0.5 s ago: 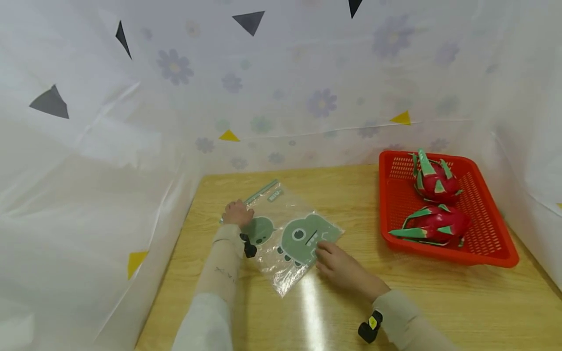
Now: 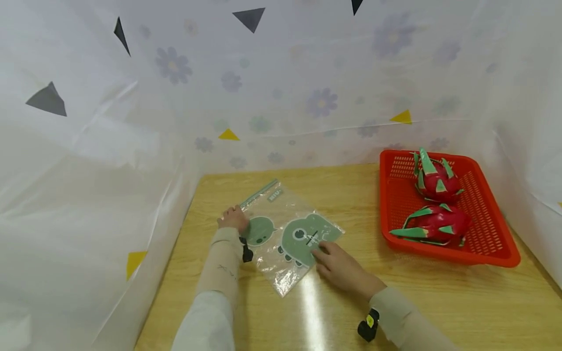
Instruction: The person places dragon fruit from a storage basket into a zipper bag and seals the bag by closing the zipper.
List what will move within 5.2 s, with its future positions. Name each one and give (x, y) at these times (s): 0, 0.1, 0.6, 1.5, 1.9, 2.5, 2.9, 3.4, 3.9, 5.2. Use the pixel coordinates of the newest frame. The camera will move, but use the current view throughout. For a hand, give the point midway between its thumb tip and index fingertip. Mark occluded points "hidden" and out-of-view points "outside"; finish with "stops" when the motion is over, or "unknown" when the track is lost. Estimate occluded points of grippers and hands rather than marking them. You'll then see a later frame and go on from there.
clear zipper bag with green print: (281, 235) (281, 236) (280, 236) (288, 232) (302, 230) (319, 242) (314, 249) (308, 253) (307, 246) (292, 221)
left hand: (244, 211) (244, 212) (247, 213) (280, 200) (294, 201) (318, 217) (324, 229) (316, 225) (300, 209) (271, 178)
right hand: (316, 258) (315, 257) (314, 255) (317, 252) (317, 234) (326, 209) (323, 215) (315, 224) (323, 224) (326, 226)

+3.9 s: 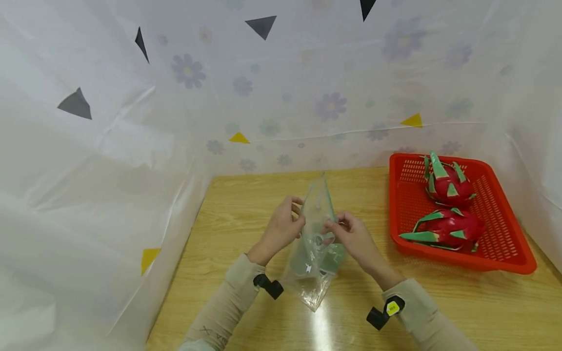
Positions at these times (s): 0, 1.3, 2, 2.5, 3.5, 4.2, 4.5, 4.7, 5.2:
clear zipper bag with green print: (314, 246) (300, 219) (309, 227) (311, 238) (319, 240) stops
left hand: (308, 210) (280, 179) (303, 198) (308, 201) (310, 207) (316, 207) stops
right hand: (331, 226) (334, 228) (343, 231) (355, 230) (372, 220) (370, 212) (392, 207) (412, 206) (428, 216)

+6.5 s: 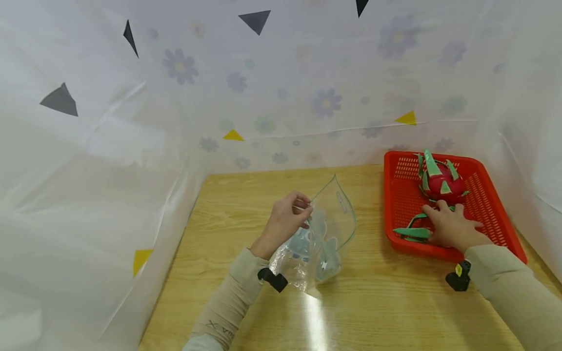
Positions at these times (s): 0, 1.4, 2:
red dragon fruit with green leaves: (437, 226) (434, 201) (420, 192)
right hand: (427, 227) (428, 202) (425, 187)

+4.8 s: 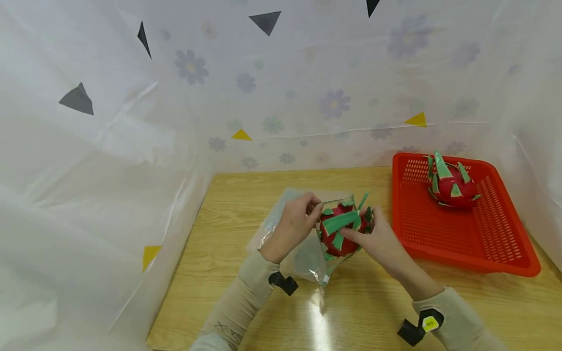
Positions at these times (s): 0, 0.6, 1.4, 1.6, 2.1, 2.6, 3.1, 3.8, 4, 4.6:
clear zipper bag with green print: (305, 249) (309, 231) (321, 228) (325, 232) (324, 237) (326, 237) (325, 232) stops
red dragon fruit with green leaves: (342, 229) (339, 233) (328, 238) (322, 245) hidden hidden hidden (294, 234) stops
left hand: (327, 206) (332, 208) (341, 206) (345, 207) (345, 204) (344, 204) (338, 193) (341, 194) stops
right hand: (353, 223) (351, 235) (340, 236) (339, 239) unknown

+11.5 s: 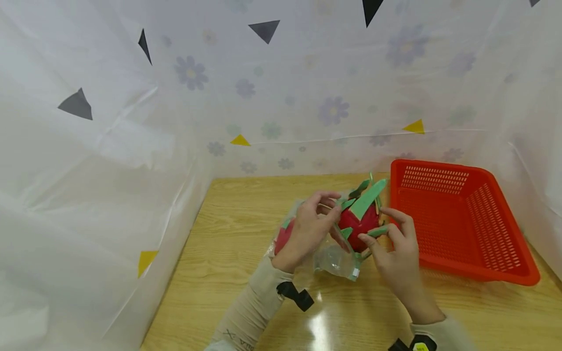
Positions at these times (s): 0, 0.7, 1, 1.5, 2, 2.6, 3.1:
red dragon fruit with green leaves: (359, 224) (341, 244) (336, 249) (332, 255) (331, 250) (337, 249) (338, 249)
left hand: (344, 202) (350, 199) (354, 201) (359, 208) (346, 201) (346, 207) (351, 208)
right hand: (368, 238) (349, 256) (341, 261) (341, 250) (340, 254) (343, 265) (342, 269)

